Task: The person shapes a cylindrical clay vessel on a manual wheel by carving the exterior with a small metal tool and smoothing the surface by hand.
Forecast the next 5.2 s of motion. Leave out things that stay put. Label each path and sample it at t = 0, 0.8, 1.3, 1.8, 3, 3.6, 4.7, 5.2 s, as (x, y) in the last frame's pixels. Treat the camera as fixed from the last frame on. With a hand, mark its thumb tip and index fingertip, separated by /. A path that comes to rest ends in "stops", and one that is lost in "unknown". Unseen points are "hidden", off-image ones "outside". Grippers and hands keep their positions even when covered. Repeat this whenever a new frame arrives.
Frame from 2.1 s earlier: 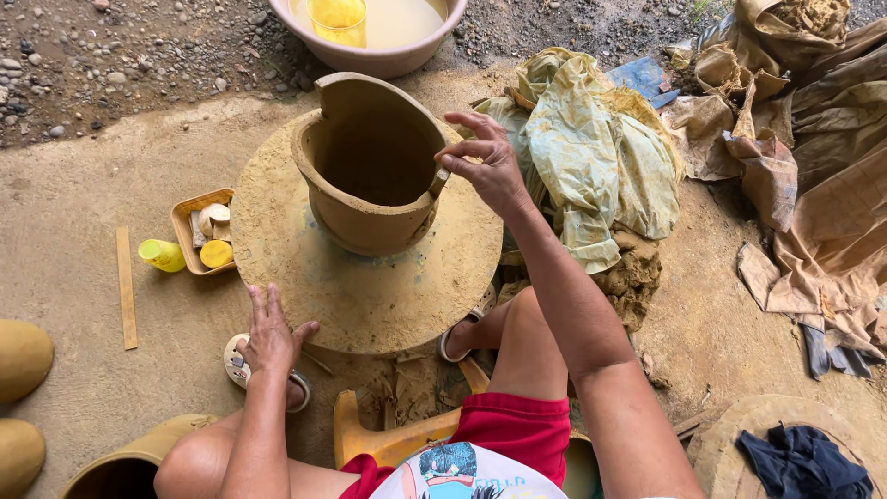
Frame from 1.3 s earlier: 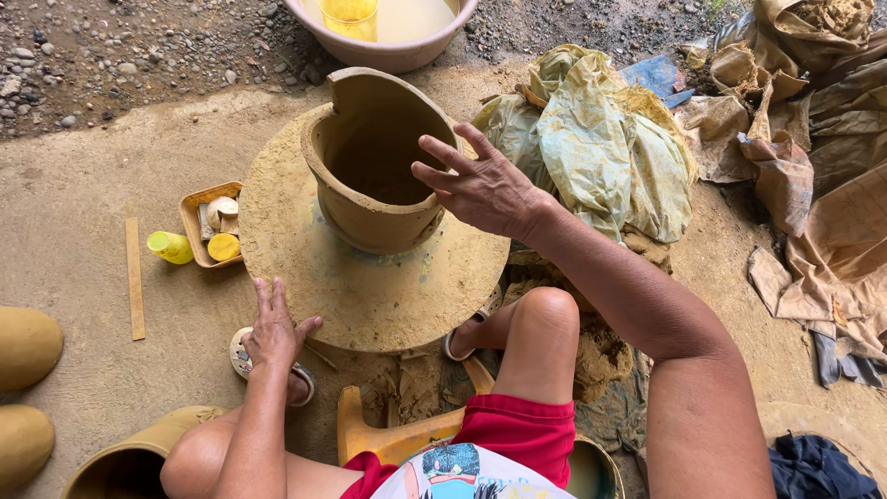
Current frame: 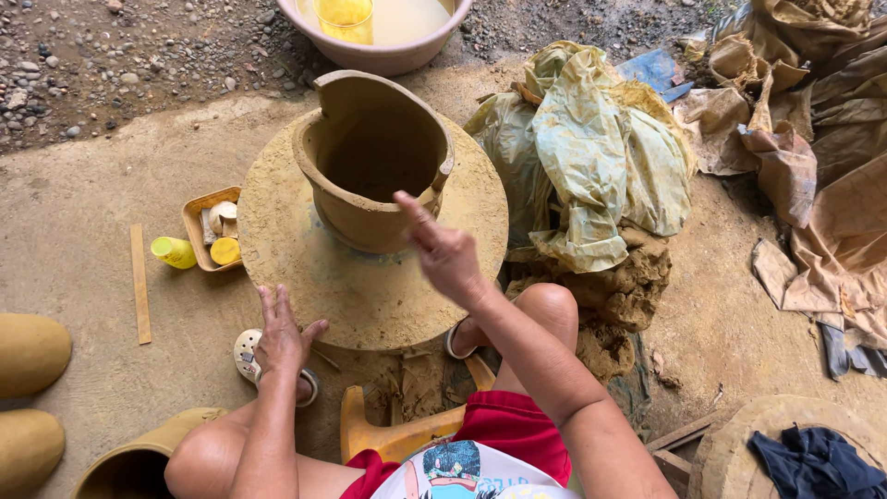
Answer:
clay vessel with notched rim: (374, 162) (374, 162) (374, 162) (374, 162) (376, 175) (374, 172) (370, 179) (367, 182)
left hand: (326, 324)/(277, 285) (318, 321)/(277, 276) (327, 326)/(277, 285) (343, 332)/(290, 304) (368, 344)/(323, 315) (360, 347)/(303, 300) (367, 357)/(315, 315) (378, 345)/(325, 315)
right hand: (405, 227)/(403, 189) (457, 185)/(438, 175) (412, 251)/(448, 201) (410, 228)/(459, 185) (367, 235)/(386, 188) (437, 215)/(460, 161) (421, 207)/(432, 180) (347, 242)/(378, 201)

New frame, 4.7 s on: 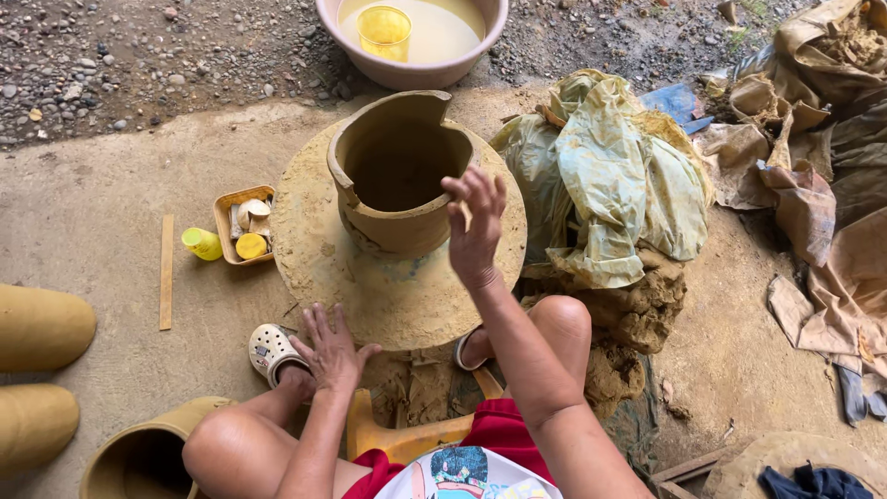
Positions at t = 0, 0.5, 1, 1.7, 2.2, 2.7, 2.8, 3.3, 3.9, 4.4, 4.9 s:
left hand: (380, 350)/(334, 305) (392, 338)/(343, 305) (392, 335)/(322, 309) (361, 312)/(309, 295) (367, 314)/(312, 295) (363, 314)/(310, 291) (361, 313)/(308, 289) (355, 308)/(303, 283) (369, 313)/(314, 294) (385, 329)/(330, 304) (390, 335)/(327, 299)
right hand: (448, 201)/(461, 175) (376, 230)/(410, 191) (458, 178)/(512, 131) (405, 221)/(460, 183) (414, 218)/(486, 156) (481, 159)/(512, 128) (485, 144)/(507, 115) (456, 128)/(467, 132) (398, 249)/(414, 220) (419, 235)/(425, 232) (425, 220)/(440, 183)

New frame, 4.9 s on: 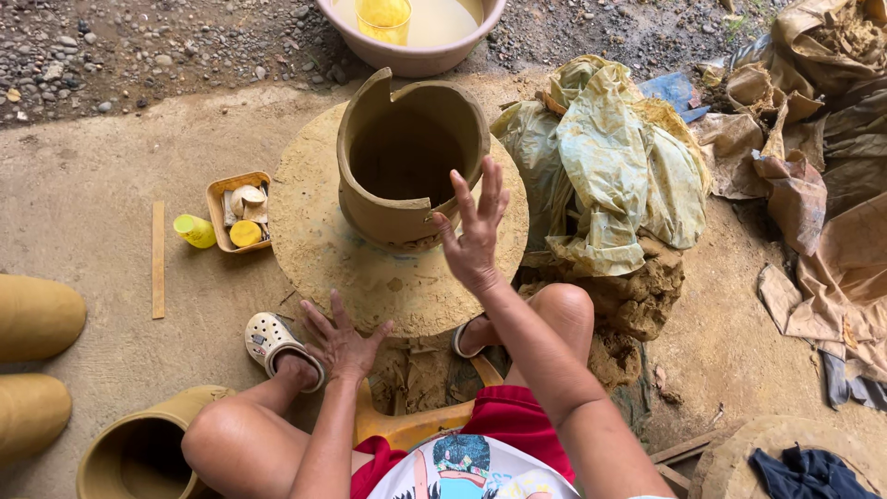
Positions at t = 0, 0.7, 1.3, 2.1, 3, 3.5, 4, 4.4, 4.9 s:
left hand: (393, 325)/(329, 289) (401, 325)/(337, 296) (402, 326)/(339, 298) (401, 324)/(335, 295) (418, 332)/(358, 306) stops
right hand: (434, 209)/(451, 172) (412, 259)/(438, 216) (401, 264)/(443, 208) (429, 246)/(476, 214) (422, 248)/(446, 220) (425, 259)/(418, 260) (426, 251)/(442, 248) (433, 229)/(499, 177) (445, 214)/(498, 165)

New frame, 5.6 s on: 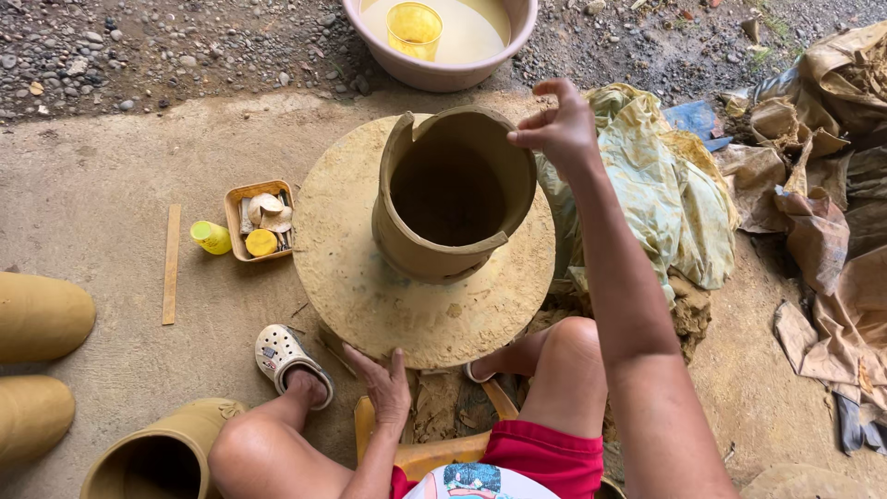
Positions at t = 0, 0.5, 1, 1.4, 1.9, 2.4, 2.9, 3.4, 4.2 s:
round pottery wheel: (424, 241) (414, 239) (414, 247) (415, 251) (417, 263) stops
left hand: (402, 348)/(343, 344) (377, 330)/(323, 330) (383, 331)/(327, 330) (400, 340)/(351, 345) (452, 385)/(407, 357) (452, 397)/(438, 372) (427, 376)/(426, 372) (376, 357)/(351, 340) (441, 389)/(383, 357)
right hand: (515, 135)/(538, 87) (441, 120)/(463, 59) (391, 160)/(387, 75) (396, 212)/(395, 188) (397, 196)/(392, 181) (429, 249)/(430, 224) (480, 248)/(486, 232) (405, 282)/(454, 228) (383, 245)/(428, 195)

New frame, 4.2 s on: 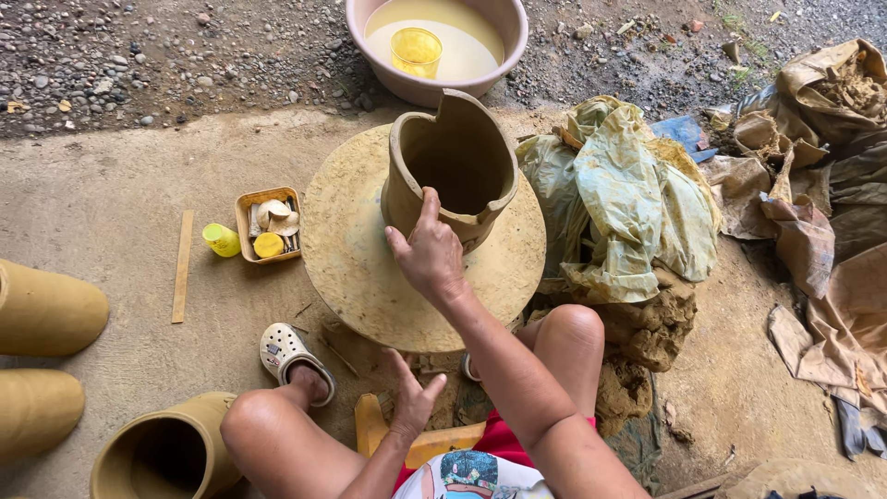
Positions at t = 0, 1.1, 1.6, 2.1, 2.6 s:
left hand: (444, 376)/(388, 347) (471, 380)/(463, 355) (390, 327)/(349, 326) (421, 334)/(365, 334) (440, 361)/(388, 346)
right hand: (392, 228)/(433, 183) (378, 191)/(390, 203) (413, 174)/(409, 134) (400, 190)/(396, 179) (398, 239)/(437, 195)

